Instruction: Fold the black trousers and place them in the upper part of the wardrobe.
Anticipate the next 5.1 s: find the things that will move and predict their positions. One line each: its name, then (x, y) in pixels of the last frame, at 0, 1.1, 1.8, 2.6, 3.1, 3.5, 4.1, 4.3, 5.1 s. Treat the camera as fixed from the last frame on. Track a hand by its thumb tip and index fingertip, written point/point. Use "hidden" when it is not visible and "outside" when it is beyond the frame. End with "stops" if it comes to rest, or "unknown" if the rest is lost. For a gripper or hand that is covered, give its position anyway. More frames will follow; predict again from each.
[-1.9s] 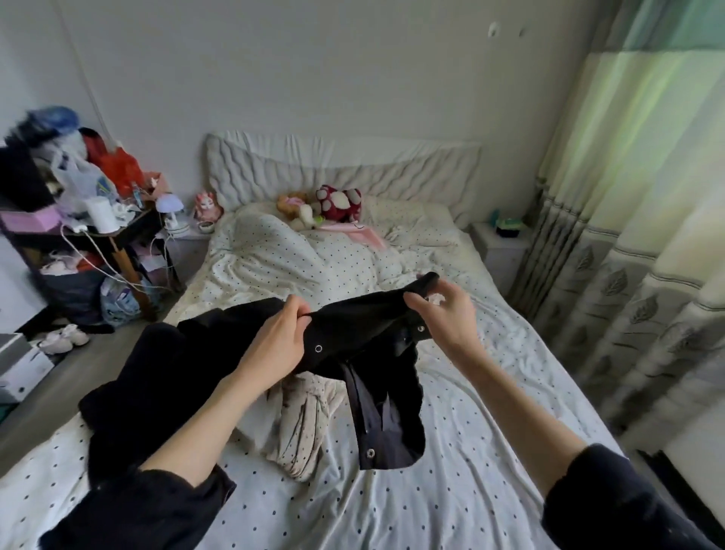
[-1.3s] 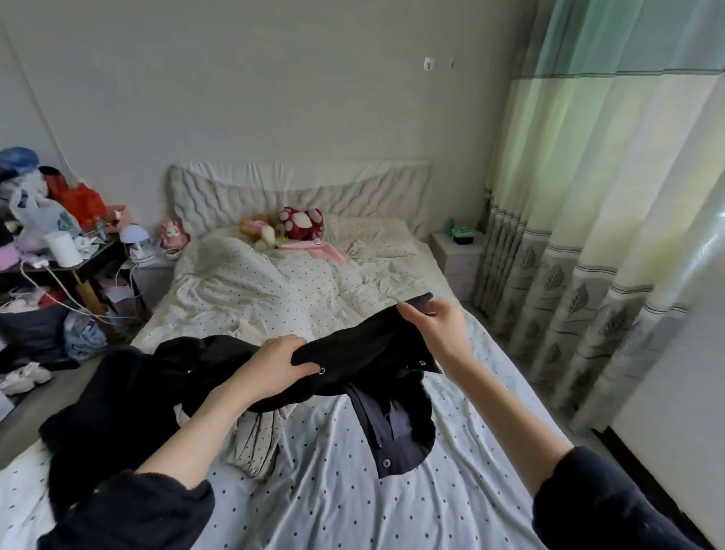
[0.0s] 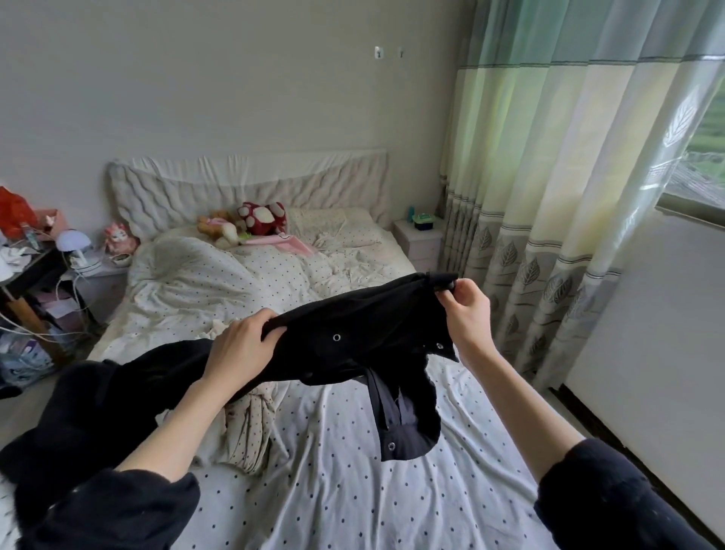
black trousers with metal eyelets: (328, 340) (412, 434) (376, 415) (461, 419) (477, 433) (452, 434) (417, 444) (392, 460) (368, 427)
left hand: (286, 318)/(278, 315) (414, 388)/(405, 391) (422, 405)/(417, 395) (536, 424)/(527, 405) (468, 399)/(463, 388) (439, 404)/(429, 399) (357, 497)/(349, 488) (341, 509)/(330, 502) (308, 406)/(289, 415)
right hand: (440, 289)/(441, 296) (510, 353)/(503, 352) (491, 398)/(492, 404) (580, 396)/(586, 401) (548, 409)/(548, 406) (503, 404)/(508, 403) (436, 435)/(445, 422) (404, 454)/(412, 430) (347, 395)/(348, 390)

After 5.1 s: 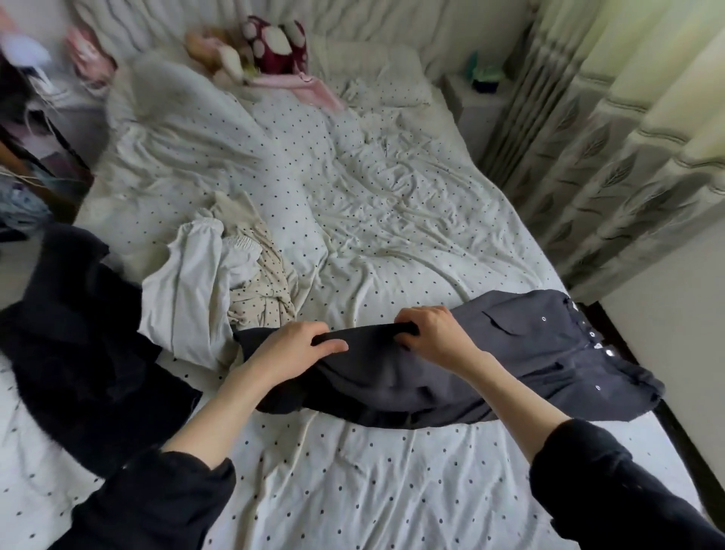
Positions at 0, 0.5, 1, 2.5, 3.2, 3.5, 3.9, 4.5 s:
black trousers with metal eyelets: (425, 380) (446, 363) (383, 289) (416, 309) (397, 398) (402, 398) (422, 425) (425, 398)
left hand: (347, 345)/(320, 352) (254, 291)/(254, 296) (217, 216)/(216, 220) (256, 379)/(231, 372) (175, 440)/(169, 436) (190, 450)/(180, 444) (173, 428)/(180, 432) (221, 434)/(222, 422)
right hand: (397, 332)/(397, 324) (401, 289)/(410, 292) (362, 237)/(361, 234) (364, 436)/(366, 387) (342, 475)/(334, 416) (392, 467)/(383, 455) (385, 441)/(394, 449) (372, 410)/(369, 385)

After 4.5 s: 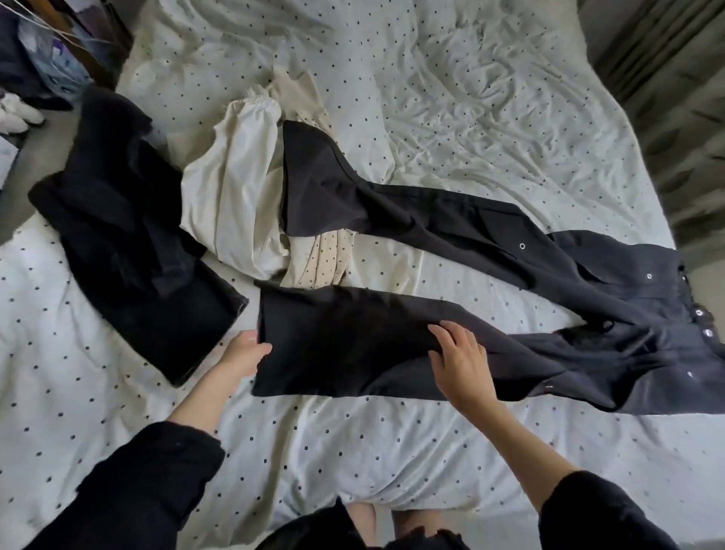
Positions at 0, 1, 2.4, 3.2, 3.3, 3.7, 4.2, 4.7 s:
black trousers with metal eyelets: (498, 354) (481, 356) (561, 273) (549, 264) (551, 266) (571, 268) (571, 276) (559, 334)
left hand: (267, 347)/(268, 335) (230, 384)/(223, 378) (567, 236)/(556, 230) (632, 271)/(622, 261) (629, 276)/(623, 265) (648, 289)/(641, 278) unknown
right hand: (432, 354)/(432, 327) (396, 375)/(400, 357) (589, 218)/(591, 218) (682, 276)/(688, 279) (671, 275)/(673, 284) (708, 276)/(703, 288) (694, 327)/(699, 317) (689, 405)/(696, 382)

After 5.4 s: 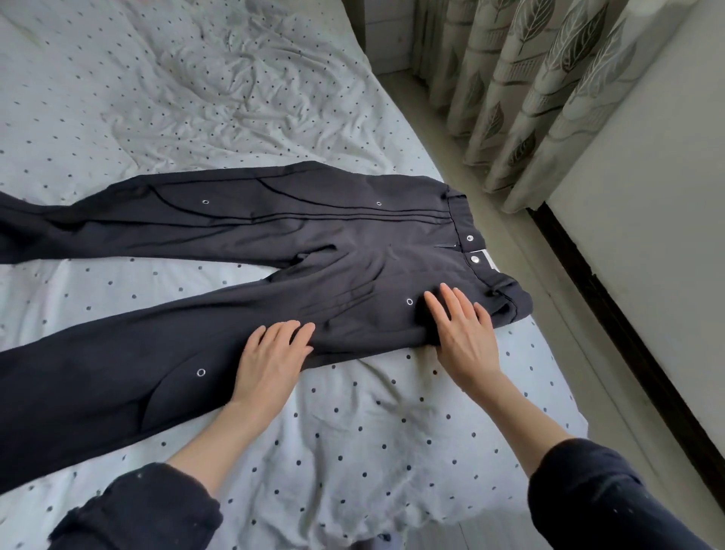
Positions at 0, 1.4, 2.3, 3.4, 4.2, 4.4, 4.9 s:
black trousers with metal eyelets: (238, 318) (252, 220) (227, 219) (46, 214) (39, 196) (22, 191) (39, 196)
left hand: (306, 347)/(305, 327) (244, 147)/(245, 151) (191, 262)/(195, 212) outside outside outside outside
right hand: (452, 357)/(434, 303) (424, 168)/(419, 169) (255, 217)/(266, 215) (79, 163)/(83, 168) outside outside outside

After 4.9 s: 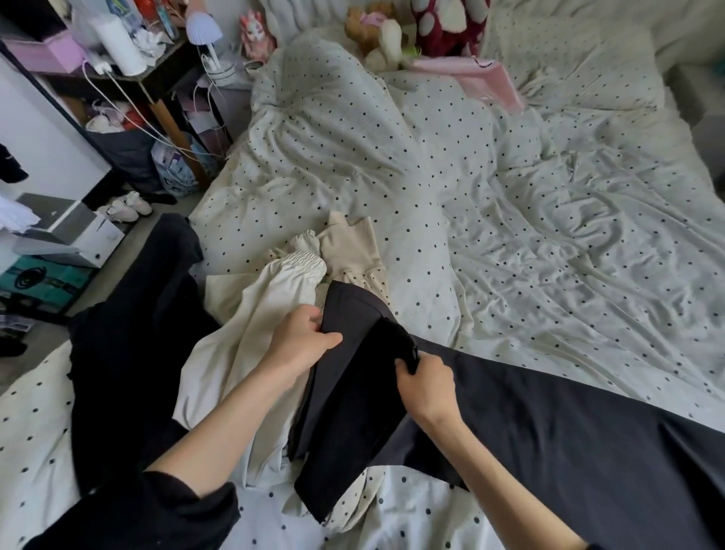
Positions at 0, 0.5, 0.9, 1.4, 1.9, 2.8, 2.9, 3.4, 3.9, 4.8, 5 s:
black trousers with metal eyelets: (532, 437) (552, 425) (539, 445) (552, 456) (653, 507) (646, 498) (687, 519) outside outside outside outside
left hand: (340, 333)/(330, 315) (294, 316)/(303, 311) (323, 320)/(297, 339) (301, 366)/(304, 366) (434, 373)/(435, 332) (417, 425)/(421, 411) (446, 412)/(451, 391) (587, 451)/(568, 424) (585, 461)/(578, 436) outside/(696, 488) outside
right hand: (401, 357)/(398, 367) (350, 272)/(332, 289) (370, 298)/(316, 329) (316, 458)/(300, 411) (508, 389)/(476, 375) (491, 466)/(478, 429) (527, 469)/(509, 438) (722, 542)/(685, 507) (675, 510)/(650, 467) outside outside

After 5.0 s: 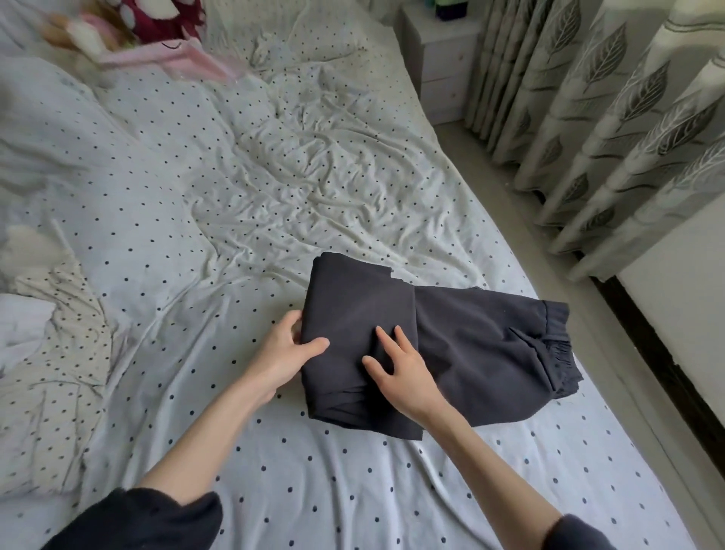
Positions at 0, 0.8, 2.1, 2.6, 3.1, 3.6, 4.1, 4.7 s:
black trousers with metal eyelets: (431, 346) (320, 365) (348, 362) (339, 374) outside hidden hidden hidden
left hand: (326, 339)/(321, 318) (333, 330)/(320, 307) (295, 345)/(293, 345) (290, 349)/(289, 344) (425, 547)/(427, 522) unknown
right hand: (363, 354)/(376, 323) (349, 326)/(322, 338) (404, 338)/(416, 345) (398, 353)/(410, 354) outside unknown

